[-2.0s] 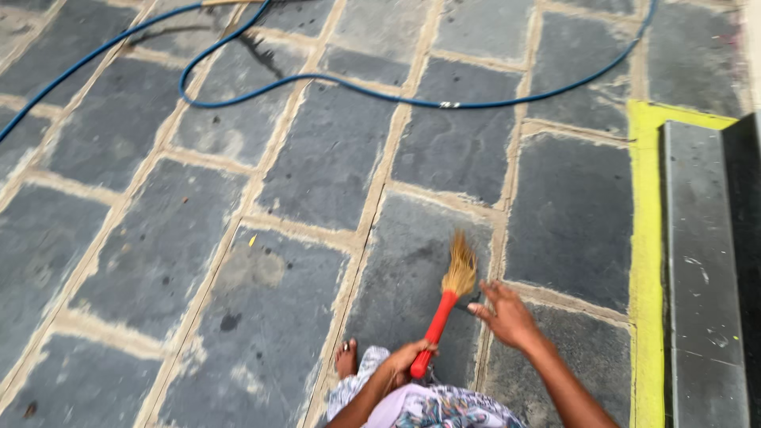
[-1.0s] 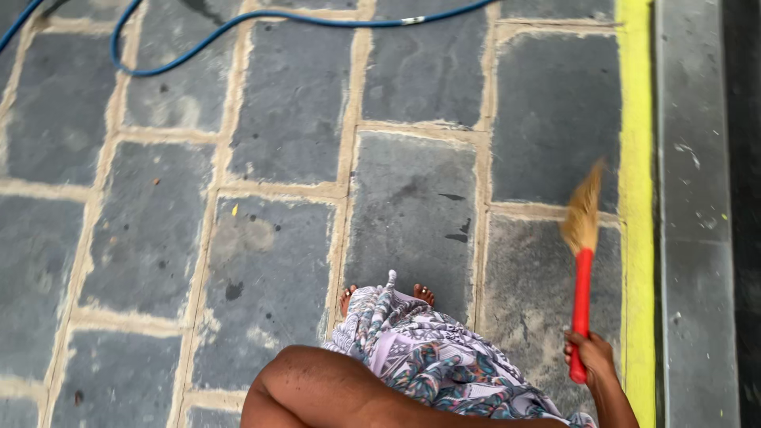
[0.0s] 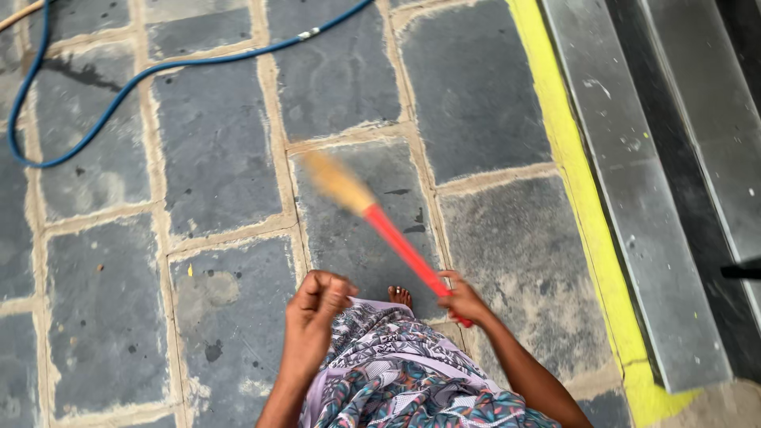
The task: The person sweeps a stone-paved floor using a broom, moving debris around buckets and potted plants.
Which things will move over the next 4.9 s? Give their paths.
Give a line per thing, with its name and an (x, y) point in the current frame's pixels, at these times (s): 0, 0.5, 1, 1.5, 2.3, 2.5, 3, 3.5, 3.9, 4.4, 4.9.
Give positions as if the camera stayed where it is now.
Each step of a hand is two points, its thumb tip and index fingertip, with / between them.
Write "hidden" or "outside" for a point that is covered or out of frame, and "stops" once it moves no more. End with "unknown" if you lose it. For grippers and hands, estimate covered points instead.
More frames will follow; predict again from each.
grass broom with red handle: (373, 214) (536, 209) (357, 213) (547, 197) (395, 88) (493, 70) (376, 65) outside (466, 11) outside outside
left hand: (337, 287)/(345, 294) (294, 314)/(309, 297) (370, 287)/(359, 252) (304, 260)/(303, 251) (307, 133)/(308, 123) (314, 116)/(314, 111) (363, 54)/(360, 55) (381, 28)/(376, 29) (392, 12)/(387, 13) outside outside
right hand: (440, 302)/(440, 276) (512, 241)/(519, 240) (438, 279)/(435, 252) (535, 225)/(538, 232) (455, 160)/(462, 147) (504, 129)/(508, 132) (433, 102)/(432, 100) (523, 50)/(528, 40) (497, 60)/(504, 57) (490, 42)/(489, 30) outside

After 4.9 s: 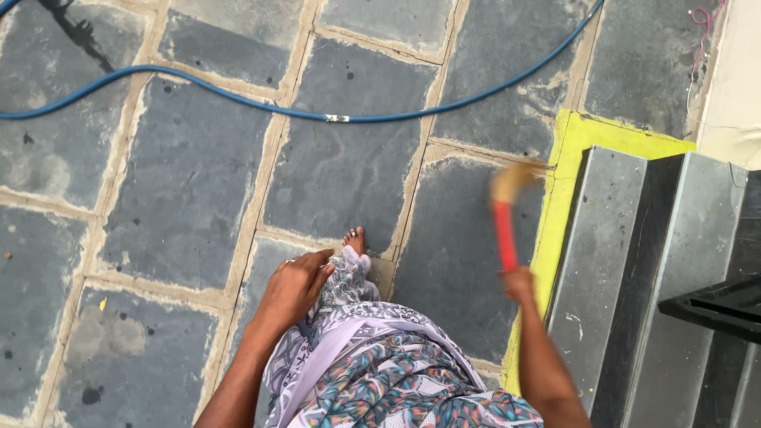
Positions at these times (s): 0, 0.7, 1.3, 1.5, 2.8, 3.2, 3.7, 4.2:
grass broom with red handle: (502, 208) (525, 120) (421, 167) (421, 143) (453, 119) (300, 171) (396, 51) (328, 76)
left hand: (331, 269)/(329, 253) (361, 150)/(360, 141) (451, 153)/(443, 145) (456, 159)/(447, 151) (309, 214)/(302, 204) (283, 210)/(276, 171) (283, 186)/(267, 155) (317, 93)/(301, 65)
right hand: (500, 269)/(498, 272) (540, 228)/(555, 216) (510, 218)/(504, 203) (528, 212)/(525, 186) (483, 180)/(488, 180) (373, 195)/(376, 191) (453, 129)/(455, 118) (388, 123)/(386, 114)

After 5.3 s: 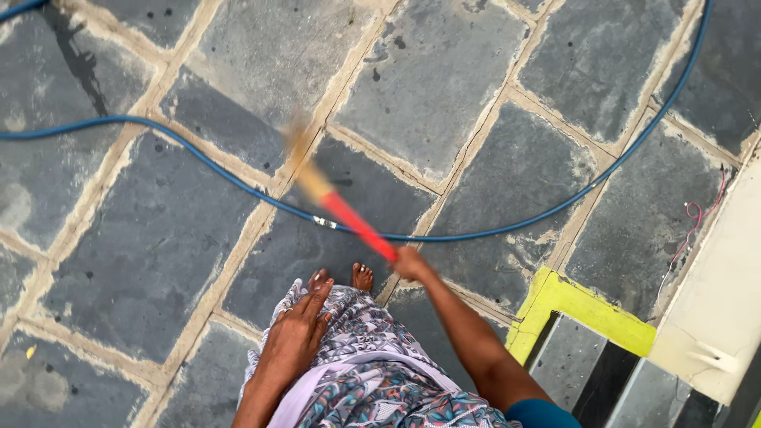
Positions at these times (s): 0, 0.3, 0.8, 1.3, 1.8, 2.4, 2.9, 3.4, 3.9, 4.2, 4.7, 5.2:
grass broom with red handle: (329, 201) (283, 207) (554, 266) (595, 211) (670, 319) (627, 217) (495, 149) (626, 128) (496, 29) (676, 35) outside outside
left hand: (327, 318)/(326, 281) (326, 286)/(332, 249) (362, 226)/(374, 203) (530, 243)/(546, 224) (592, 239)/(606, 220) (636, 246)/(655, 231) (606, 193)/(614, 178) (537, 63)/(563, 40) outside outside outside outside
right hand: (390, 268)/(391, 256) (378, 279)/(378, 247) (500, 320)/(501, 323) (561, 285)/(563, 285) (631, 323)/(627, 325) (574, 286)/(591, 279) (536, 261)/(544, 239) (609, 172)/(612, 178) (573, 115)/(576, 91) (667, 96)/(670, 99) (588, 62)/(589, 58) (649, 52)/(654, 41)

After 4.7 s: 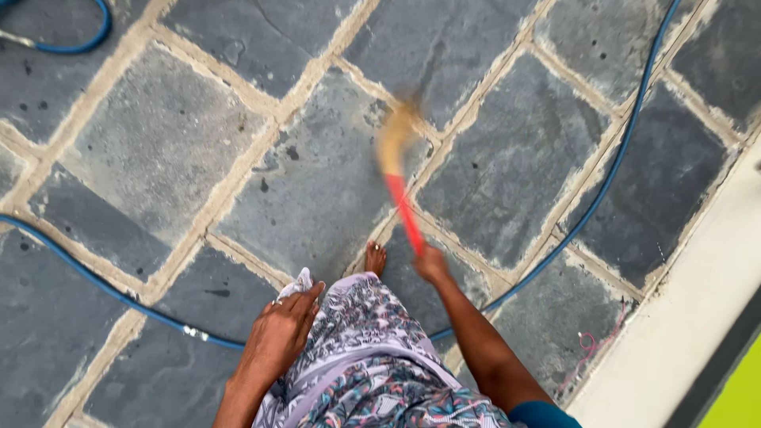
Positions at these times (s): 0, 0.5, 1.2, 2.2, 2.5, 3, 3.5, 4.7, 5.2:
grass broom with red handle: (394, 181) (451, 154) (417, 134) (549, 342) (650, 225) (577, 60) (535, 146) (135, 163) (260, 189)
left hand: (315, 311)/(318, 284) (336, 285)/(341, 261) (362, 278)/(367, 255) (447, 181)/(479, 162) (515, 187)/(527, 175) (548, 168)/(553, 151) (455, 217)/(474, 180) (246, 241)/(232, 228) (227, 229)/(216, 222)
right hand: (413, 257)/(419, 248) (466, 266)/(479, 248) (451, 205)/(450, 203) (562, 326)/(560, 326) (609, 244)/(611, 253) (610, 162)/(624, 139) (523, 176)/(523, 181) (257, 151)/(253, 148) (285, 106)/(276, 117)

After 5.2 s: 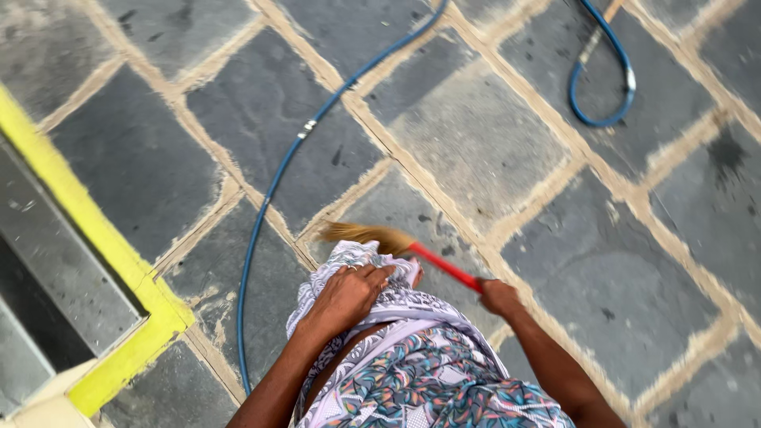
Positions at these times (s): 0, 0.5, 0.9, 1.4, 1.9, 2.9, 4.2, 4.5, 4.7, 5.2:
grass broom with red handle: (415, 247) (442, 118) (340, 196) (429, 50) (372, 84) outside (516, 35) (452, 20) outside (570, 62)
left hand: (378, 282)/(388, 267) (372, 262)/(384, 250) (355, 203)/(363, 191) (288, 131)/(295, 126) (331, 45)/(335, 36) outside outside outside outside outside
right hand: (484, 294)/(476, 280) (473, 214)/(484, 201) (416, 221)/(414, 210) (451, 127)/(463, 121) (444, 95)/(444, 88) outside (483, 46)/(491, 56) (445, 23)/(446, 26) outside (514, 96)/(527, 100)

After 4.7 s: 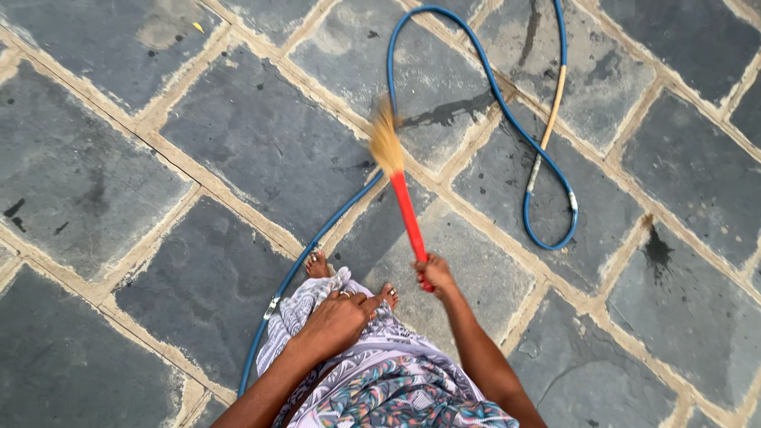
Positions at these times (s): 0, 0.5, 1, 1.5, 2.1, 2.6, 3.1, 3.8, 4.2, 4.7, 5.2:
grass broom with red handle: (397, 178) (557, 320) (457, 223) (567, 261) (421, 91) (541, 131) (490, 13) (563, 27) outside (560, 61) (523, 41)
left hand: (358, 316)/(384, 286) (397, 313)/(407, 291) (426, 326)/(433, 310) (394, 230)/(397, 216) (403, 145)/(407, 135) (441, 93)/(439, 83) (487, 72)/(478, 64) (495, 58)/(486, 51) (501, 59)/(494, 54) (511, 60)/(503, 54) (506, 62)/(501, 53)
right hand: (411, 261)/(416, 258) (512, 361)/(523, 356) (452, 308)/(458, 296) (525, 312)/(535, 313) (457, 187)/(465, 176) (521, 149)/(525, 150) (519, 100)/(519, 92) (547, 96)/(550, 89) (548, 61)/(550, 57) (555, 62)/(554, 64) (510, 81)/(512, 84)

